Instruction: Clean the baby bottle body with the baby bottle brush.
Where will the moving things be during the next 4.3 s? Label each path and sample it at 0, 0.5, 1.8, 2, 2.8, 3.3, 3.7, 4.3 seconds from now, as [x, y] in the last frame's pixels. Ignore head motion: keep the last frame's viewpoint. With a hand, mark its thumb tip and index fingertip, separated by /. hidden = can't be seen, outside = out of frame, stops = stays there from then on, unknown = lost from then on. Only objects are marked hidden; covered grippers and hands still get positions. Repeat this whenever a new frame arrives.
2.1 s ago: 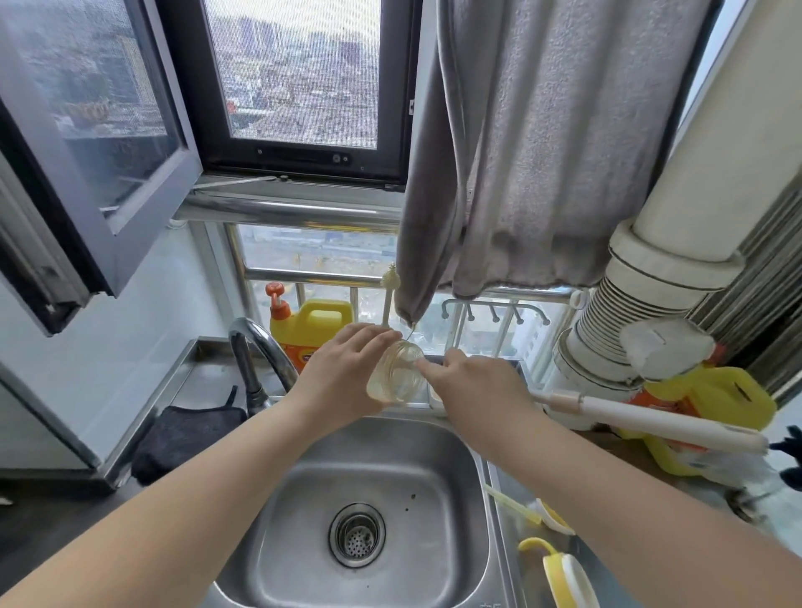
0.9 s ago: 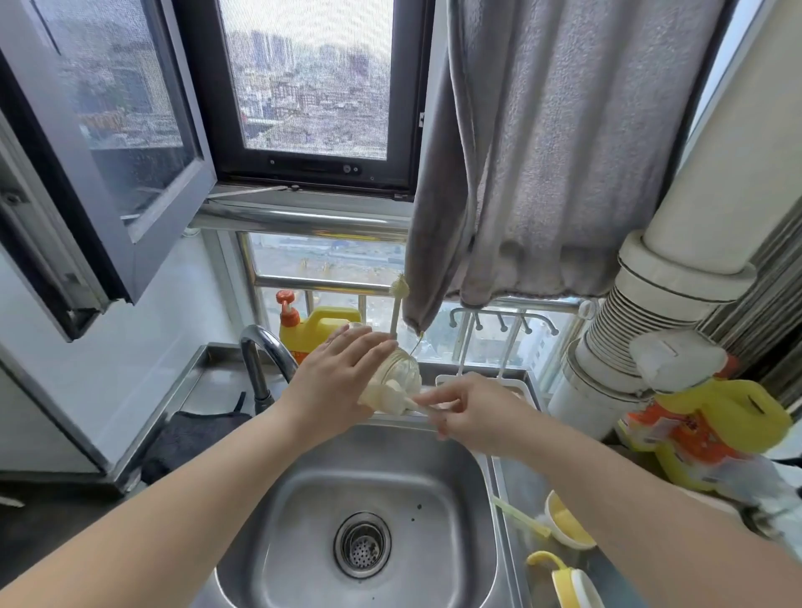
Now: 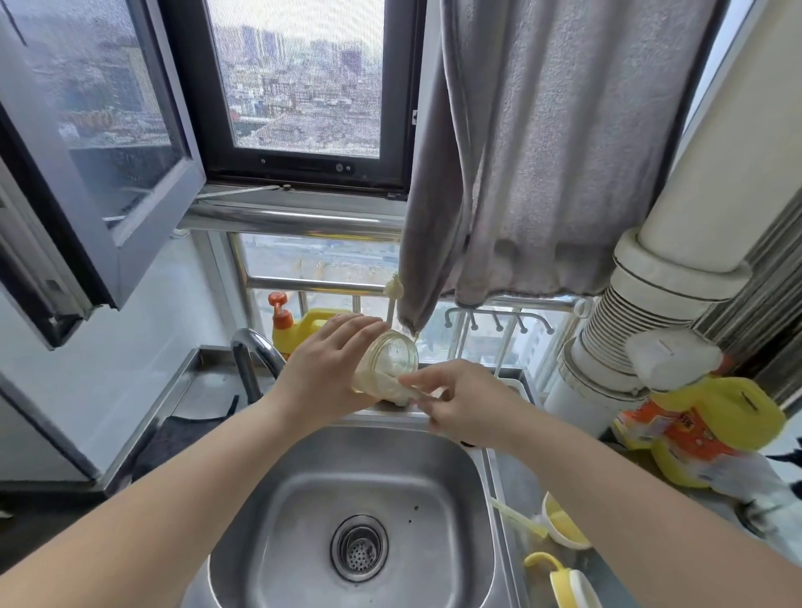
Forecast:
clear baby bottle body: [377, 364] [374, 362] [384, 364] [375, 367] [380, 361] [382, 355] [375, 358] [393, 393]
white long-handled bottle brush: [491, 451] [477, 473] [481, 475] [475, 471] [485, 455] [472, 471] [482, 478] [506, 480]
left hand: [387, 390]/[381, 328] [397, 391]/[381, 326] [411, 407]/[408, 330] [396, 409]/[400, 337] [401, 392]/[405, 326] [411, 380]/[397, 317] [380, 401]/[408, 318] [406, 424]/[426, 361]
right hand: [411, 392]/[390, 381] [396, 389]/[374, 369] [407, 390]/[387, 372] [394, 409]/[376, 391] [394, 397]/[374, 382] [402, 373]/[383, 352] [398, 400]/[378, 380] [423, 421]/[395, 403]

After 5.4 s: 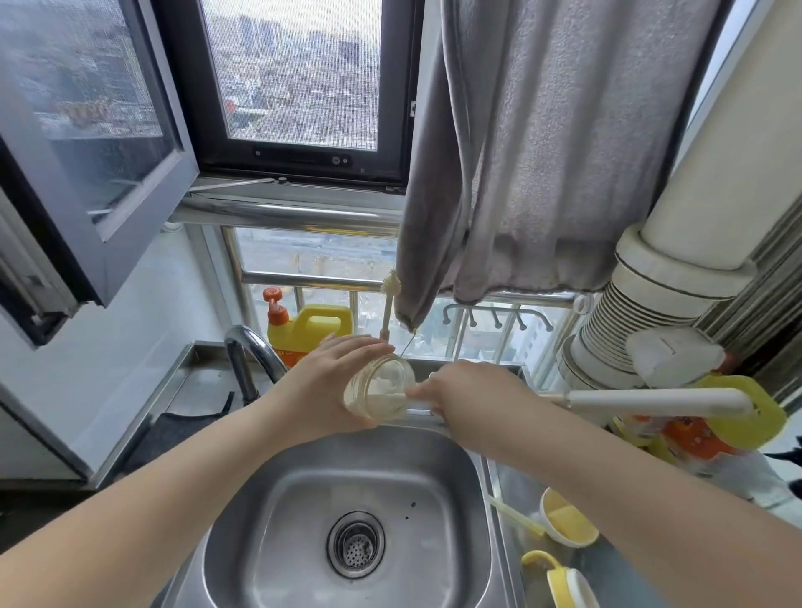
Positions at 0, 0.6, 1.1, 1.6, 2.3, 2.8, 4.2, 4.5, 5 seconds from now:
clear baby bottle body: [371, 385] [373, 370] [379, 377] [362, 359] [371, 366] [379, 368] [384, 357] stops
white long-handled bottle brush: [554, 400] [486, 474] [476, 465] [490, 453] [476, 456] [480, 465] [482, 474] [492, 464] [504, 456]
left hand: [385, 419]/[393, 344] [389, 411]/[393, 334] [404, 414]/[405, 344] [385, 397]/[382, 320] [390, 400]/[397, 330] [397, 404]/[403, 331] [413, 395]/[401, 323] [382, 386]/[412, 303] [397, 401]/[415, 315]
right hand: [444, 397]/[399, 392] [393, 415]/[375, 402] [394, 395]/[372, 390] [405, 399]/[378, 390] [391, 388]/[367, 379] [393, 395]/[371, 383] [402, 381]/[381, 364] [409, 392]/[389, 369] [416, 380]/[391, 357]

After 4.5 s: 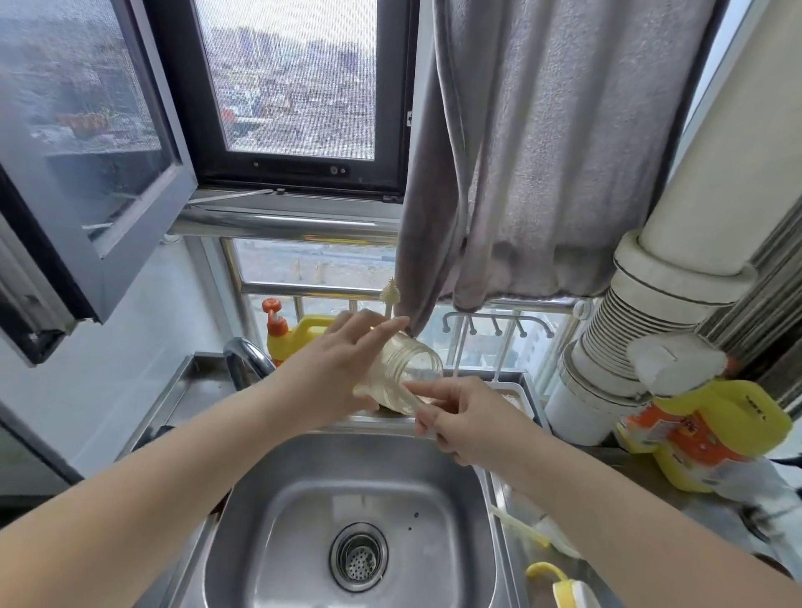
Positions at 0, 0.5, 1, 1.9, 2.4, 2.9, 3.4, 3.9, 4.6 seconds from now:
clear baby bottle body: [388, 369] [389, 367] [384, 377] [380, 374] [386, 367] [388, 367] [376, 366] [367, 363] [367, 382]
white long-handled bottle brush: [494, 478] [506, 469] [510, 449] [543, 422] [532, 434] [540, 429] [529, 429] [522, 426] [575, 425]
left hand: [381, 398]/[410, 314] [397, 414]/[413, 327] [399, 413]/[409, 336] [393, 412]/[404, 333] [404, 404]/[409, 323] [405, 402]/[407, 323] [393, 405]/[395, 323] [380, 401]/[383, 317] [380, 417]/[392, 335]
right hand: [409, 404]/[388, 382] [415, 393]/[390, 370] [430, 395]/[407, 399] [427, 380]/[403, 367] [432, 380]/[404, 367] [448, 381]/[421, 378] [437, 384]/[400, 371] [444, 387]/[402, 370] [462, 418]/[399, 396]

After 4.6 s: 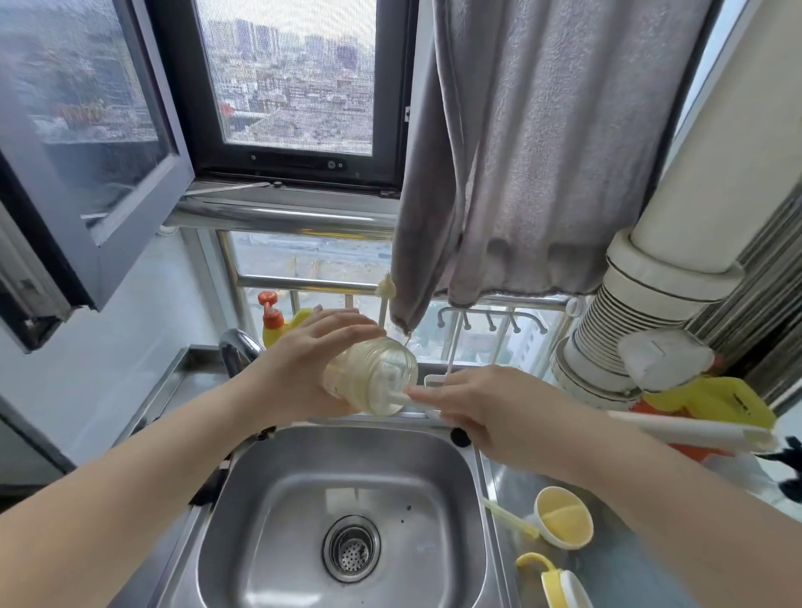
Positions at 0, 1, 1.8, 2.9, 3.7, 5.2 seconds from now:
clear baby bottle body: [362, 372] [364, 351] [357, 381] [353, 372] [346, 354] [368, 374]
white long-handled bottle brush: [564, 415] [504, 441] [572, 397] [570, 401] [488, 486] [531, 439]
left hand: [374, 407]/[387, 327] [386, 393]/[386, 308] [372, 425]/[390, 339] [358, 417]/[379, 328] [365, 392]/[372, 313] [377, 408]/[400, 327]
right hand: [455, 408]/[393, 386] [428, 400]/[397, 372] [443, 382]/[404, 367] [446, 394]/[389, 374] [408, 423]/[376, 392] [420, 404]/[377, 389]

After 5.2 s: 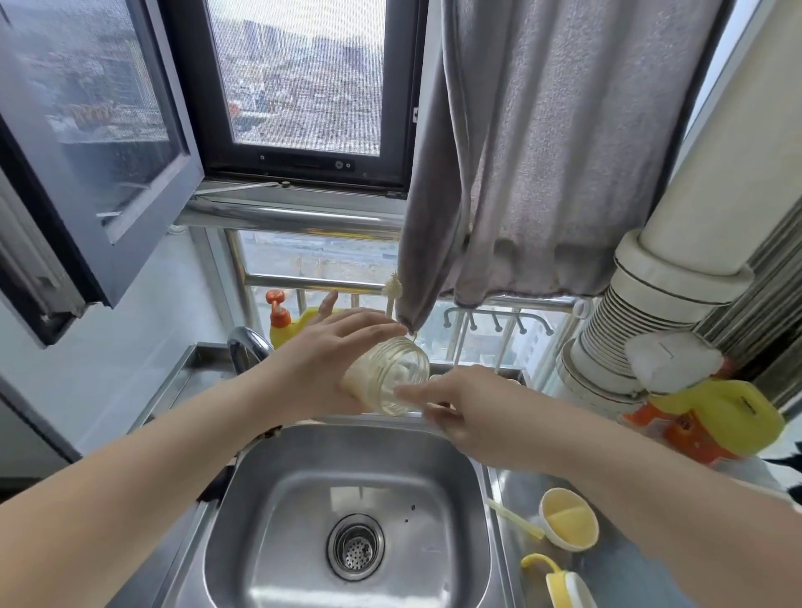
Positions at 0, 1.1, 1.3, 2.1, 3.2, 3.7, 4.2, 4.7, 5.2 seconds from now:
clear baby bottle body: [376, 372] [391, 360] [389, 358] [387, 339] [375, 371] [372, 358] [379, 336] [380, 347] [385, 334]
white long-handled bottle brush: [539, 439] [505, 471] [510, 470] [522, 460] [530, 461] [592, 427] [495, 485] [518, 455] [499, 476]
left hand: [384, 406]/[408, 326] [401, 407]/[420, 318] [392, 401]/[424, 322] [381, 381]/[407, 297] [356, 402]/[399, 331] [355, 387]/[388, 312] [377, 378]/[392, 293] [369, 378]/[397, 301] [397, 383]/[398, 296]
right hand: [428, 403]/[385, 388] [419, 388]/[392, 369] [430, 391]/[402, 372] [433, 392]/[404, 367] [444, 421]/[400, 393] [485, 422]/[423, 375] [427, 404]/[401, 377] [440, 393]/[400, 367] [439, 389]/[405, 360]

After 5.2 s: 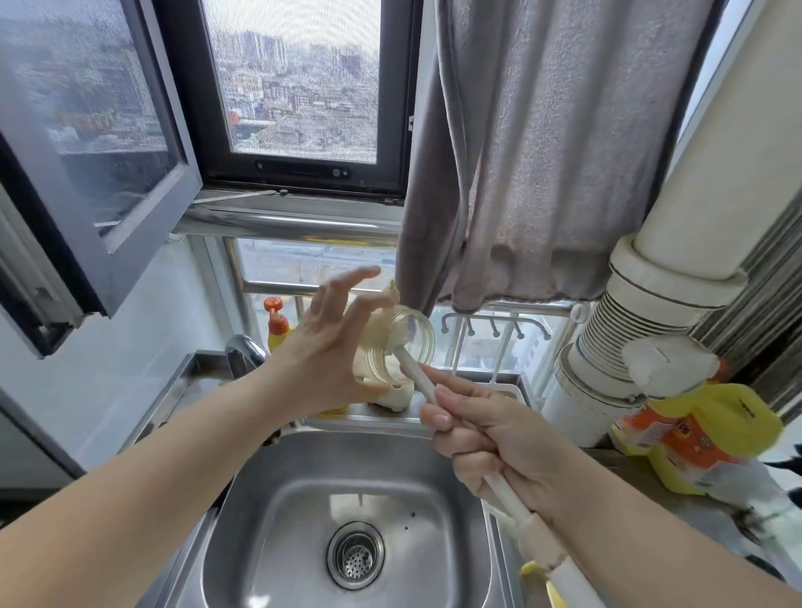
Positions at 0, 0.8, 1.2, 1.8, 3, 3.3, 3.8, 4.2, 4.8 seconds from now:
clear baby bottle body: [381, 341] [380, 353] [386, 347] [386, 363] [377, 353] [373, 343] [381, 357] [365, 357] [367, 367]
white long-handled bottle brush: [494, 483] [609, 404] [517, 475] [551, 447] [530, 449] [504, 484] [571, 434] [504, 462] [507, 425]
left hand: [393, 390]/[394, 303] [384, 398]/[403, 309] [400, 394]/[407, 308] [400, 398]/[413, 321] [371, 388]/[399, 315] [376, 386]/[393, 305] [384, 391]/[402, 318] [372, 399]/[383, 316] [383, 407]/[392, 326]
right hand: [433, 396]/[400, 367] [481, 375]/[423, 334] [425, 397]/[390, 372] [436, 403]/[392, 381] [465, 397]/[405, 354] [418, 414]/[387, 384] [433, 386]/[404, 377] [417, 416]/[402, 395] [426, 388]/[401, 366]

